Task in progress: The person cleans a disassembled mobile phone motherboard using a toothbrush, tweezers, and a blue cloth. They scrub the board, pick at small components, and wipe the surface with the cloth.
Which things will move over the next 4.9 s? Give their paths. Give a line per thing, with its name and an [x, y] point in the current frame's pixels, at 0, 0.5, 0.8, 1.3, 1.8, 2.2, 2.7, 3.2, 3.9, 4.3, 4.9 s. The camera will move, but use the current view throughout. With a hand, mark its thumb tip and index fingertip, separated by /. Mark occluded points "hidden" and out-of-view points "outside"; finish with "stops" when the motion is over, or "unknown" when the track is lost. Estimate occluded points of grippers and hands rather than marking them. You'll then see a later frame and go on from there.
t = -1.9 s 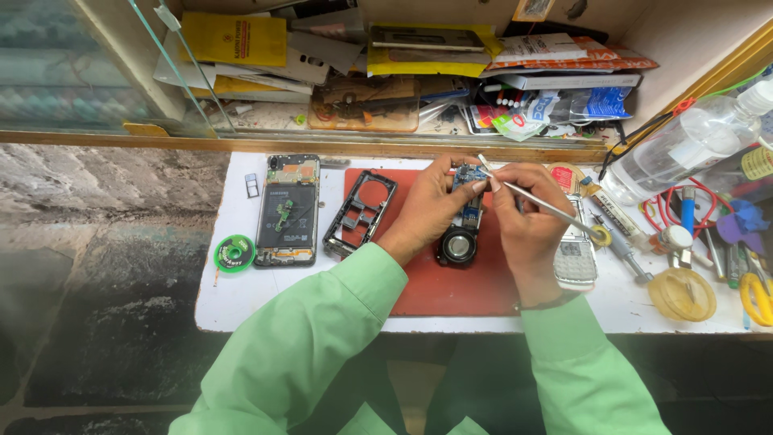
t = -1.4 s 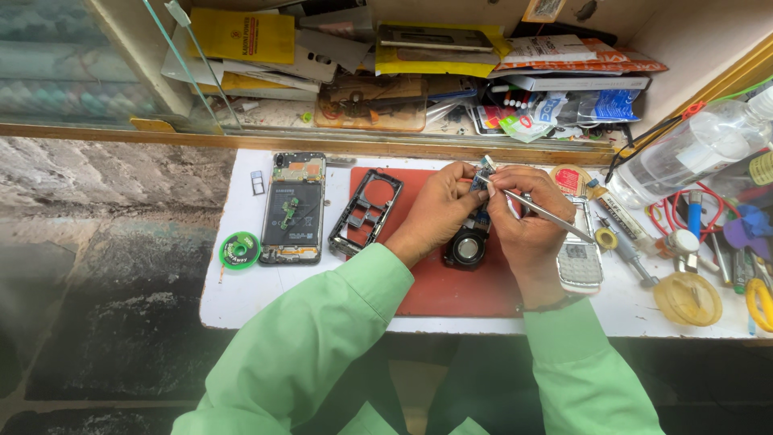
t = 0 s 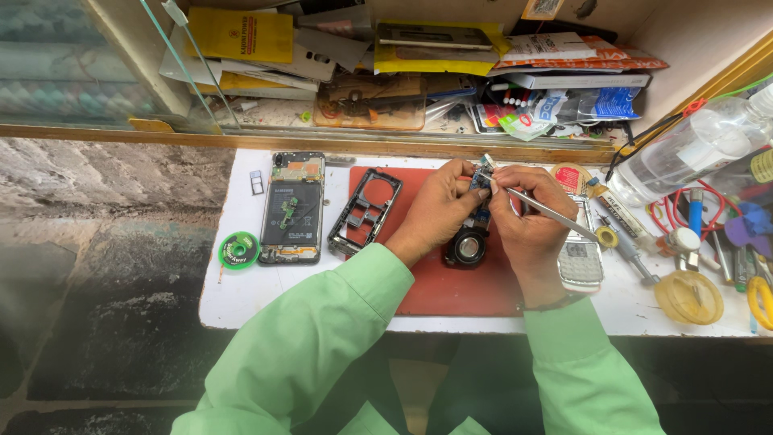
blue phone motherboard with round speaker: [473, 219] [476, 215] [477, 211] [490, 195] [494, 200] [496, 198] [496, 199] [497, 202] [498, 203] [495, 206] [492, 208]
metal tweezers: [542, 209] [554, 208] [560, 203] [619, 213] [605, 202] [596, 157] [590, 146] [594, 142] [591, 136] [601, 113] [603, 140]
left hand: [487, 190]/[484, 178] [485, 188]/[485, 174] [485, 184]/[488, 167] [496, 185]/[508, 173] [502, 197]/[516, 180] stops
right hand: [495, 185]/[502, 180] [508, 182]/[519, 178] [515, 181]/[525, 177] [557, 192]/[587, 178] [537, 190]/[549, 176] [528, 176]/[547, 165] [531, 180]/[531, 166] [527, 172]/[545, 166] [535, 176]/[536, 153] [544, 153]/[555, 131] [539, 167]/[544, 150]

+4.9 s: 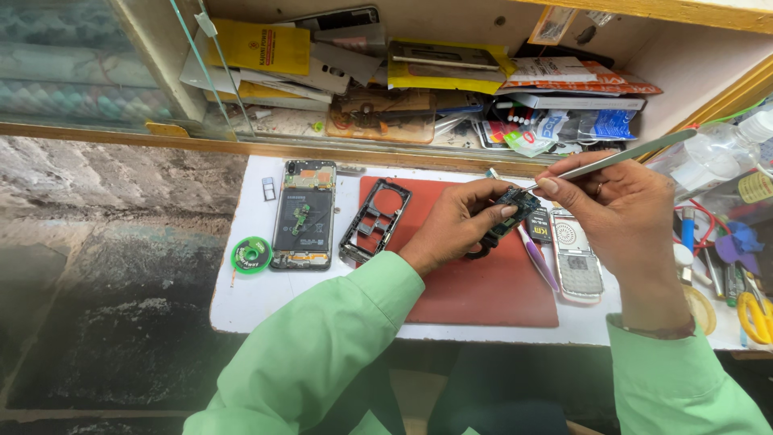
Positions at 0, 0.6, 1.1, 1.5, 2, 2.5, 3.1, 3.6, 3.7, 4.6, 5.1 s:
metal tweezers: [610, 161] [638, 166] [631, 179] [634, 165] [618, 161] [610, 160] [600, 159] [596, 149] [593, 147] [585, 139] [583, 139]
right hand: [549, 184]/[553, 168] [592, 167]/[587, 159] [585, 184]/[591, 170] [611, 186]/[608, 182] [573, 170]/[580, 146] [558, 173]/[568, 158] [549, 177]/[557, 159] [571, 156]/[555, 152] [566, 154]/[550, 151] [558, 151]/[548, 159] [551, 154]/[541, 155]

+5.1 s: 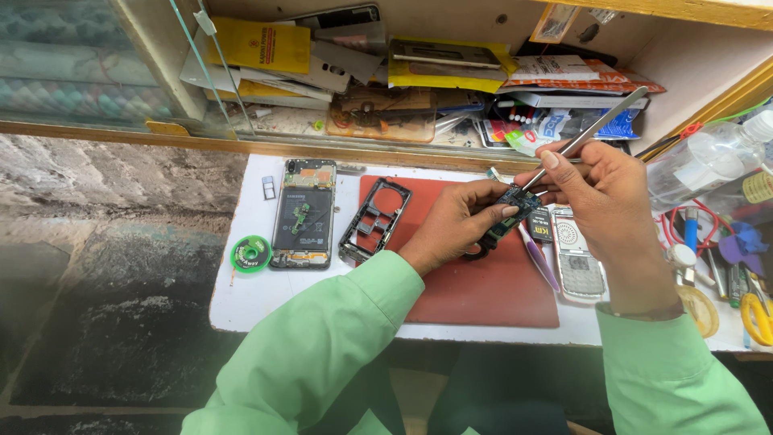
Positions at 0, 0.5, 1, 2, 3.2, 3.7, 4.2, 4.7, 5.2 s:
blue phone motherboard with round speaker: [500, 220] [499, 221] [498, 221] [499, 220] [499, 222] [500, 223] [484, 203] stops
metal tweezers: [583, 138] [600, 147] [601, 147] [617, 147] [592, 138] [586, 137] [578, 173] [550, 212] [550, 212]
left hand: [513, 211]/[519, 198] [512, 207]/[519, 197] [510, 208]/[517, 197] [511, 208]/[518, 195] [512, 210]/[520, 199] [514, 210]/[521, 199] [491, 186]/[495, 175] [480, 177]/[478, 167] [489, 184]/[489, 176]
right hand: [551, 153]/[541, 154] [565, 158]/[557, 150] [570, 157]/[560, 151] [571, 165]/[571, 148] [552, 164]/[546, 158] [550, 161]/[544, 158] [565, 198]/[560, 186] [552, 222]/[563, 215] [529, 246]/[535, 241]

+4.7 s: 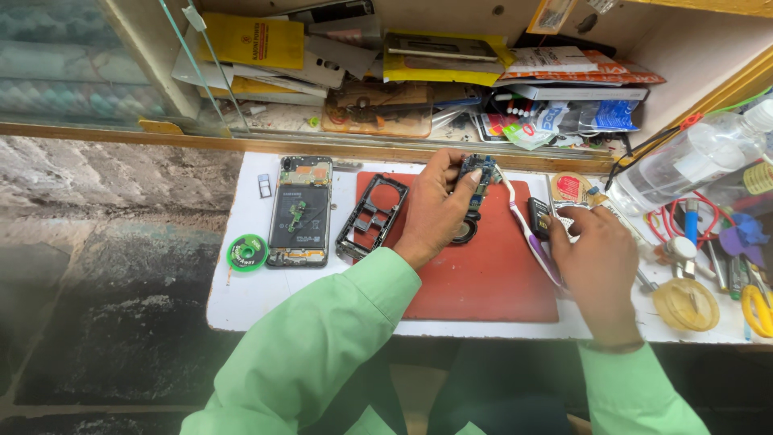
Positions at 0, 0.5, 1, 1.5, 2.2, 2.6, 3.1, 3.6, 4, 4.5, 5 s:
white and purple toothbrush: [528, 233] [521, 237] [537, 239] [535, 233] [534, 230] [550, 225] [536, 230] [539, 229] [532, 226] [540, 224] [539, 225]
left hand: [476, 173]/[474, 163] [485, 180]/[485, 172] stops
right hand: [550, 217]/[561, 210] [527, 242]/[533, 237] [549, 275]/[550, 244] [553, 268]/[545, 235] [553, 268]/[543, 233] [575, 264]/[564, 228] [560, 263]/[547, 228] [562, 263]/[547, 228] [562, 262]/[547, 231] [568, 262]/[554, 229] [568, 259]/[553, 227]

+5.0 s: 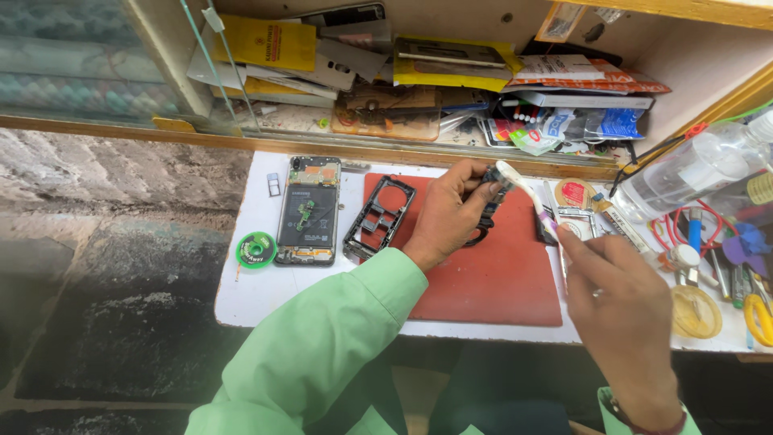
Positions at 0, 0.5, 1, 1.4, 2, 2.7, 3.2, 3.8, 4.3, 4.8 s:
blue phone motherboard with round speaker: [488, 205] [487, 205] [488, 205] [488, 205] [489, 205] [489, 204] [488, 204] [489, 204] [484, 222] [475, 257]
white and purple toothbrush: [551, 227] [550, 229] [558, 225] [558, 224] [564, 227] [557, 222] [535, 230] [543, 229] [585, 239] [564, 320]
left hand: [496, 185]/[497, 178] [493, 185]/[496, 178] [497, 188]/[495, 183] [496, 188]/[496, 182] [497, 188]/[497, 184] [498, 188]/[496, 182] [496, 188]/[497, 182] [494, 187]/[496, 180] [500, 197]/[506, 188] [499, 243]/[505, 224]
right hand: [577, 262]/[563, 230] [576, 261]/[563, 230] [584, 262]/[570, 230] [576, 255]/[572, 226] [585, 256]/[580, 227] [582, 254]/[571, 223] [552, 272]/[547, 243] [554, 268]/[545, 236] [583, 284]/[591, 256] [568, 354]/[573, 326]

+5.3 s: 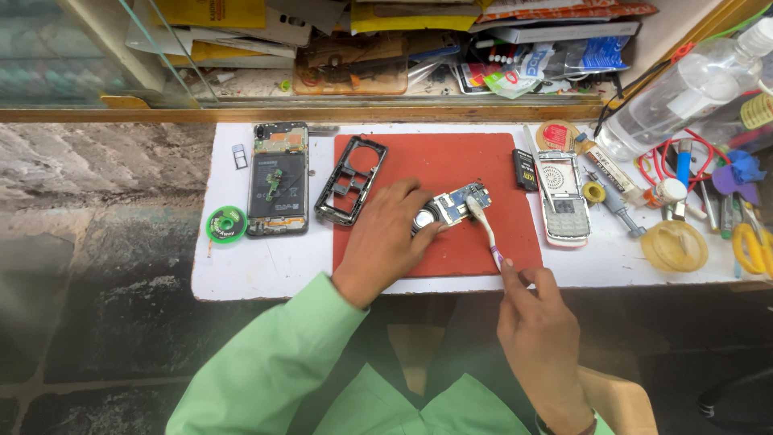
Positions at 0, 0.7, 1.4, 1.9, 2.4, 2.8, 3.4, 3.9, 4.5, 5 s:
white and purple toothbrush: [496, 255] [498, 263] [476, 273] [517, 210] [510, 202] stops
small blue cloth: [743, 166] [743, 166] [743, 166] [743, 166] [743, 166] [729, 166] [617, 214] [439, 254] [424, 254] [521, 226]
left hand: [440, 228]/[429, 197] [434, 250]/[426, 207] [434, 249]/[426, 208] [432, 244]/[422, 203] [431, 243]/[421, 201] [420, 222]/[418, 200] [421, 222]/[417, 202] [432, 247]/[433, 237] [415, 229]/[425, 208] [402, 216]/[418, 194]
right hand: [512, 290]/[509, 256] [517, 294]/[513, 265] [500, 313]/[489, 282] [528, 231]/[530, 216] [576, 204]/[585, 188] [728, 180]/[740, 171] [653, 230]/[648, 222] [480, 256]/[468, 246] [443, 242]/[440, 232] [530, 216]/[533, 203]

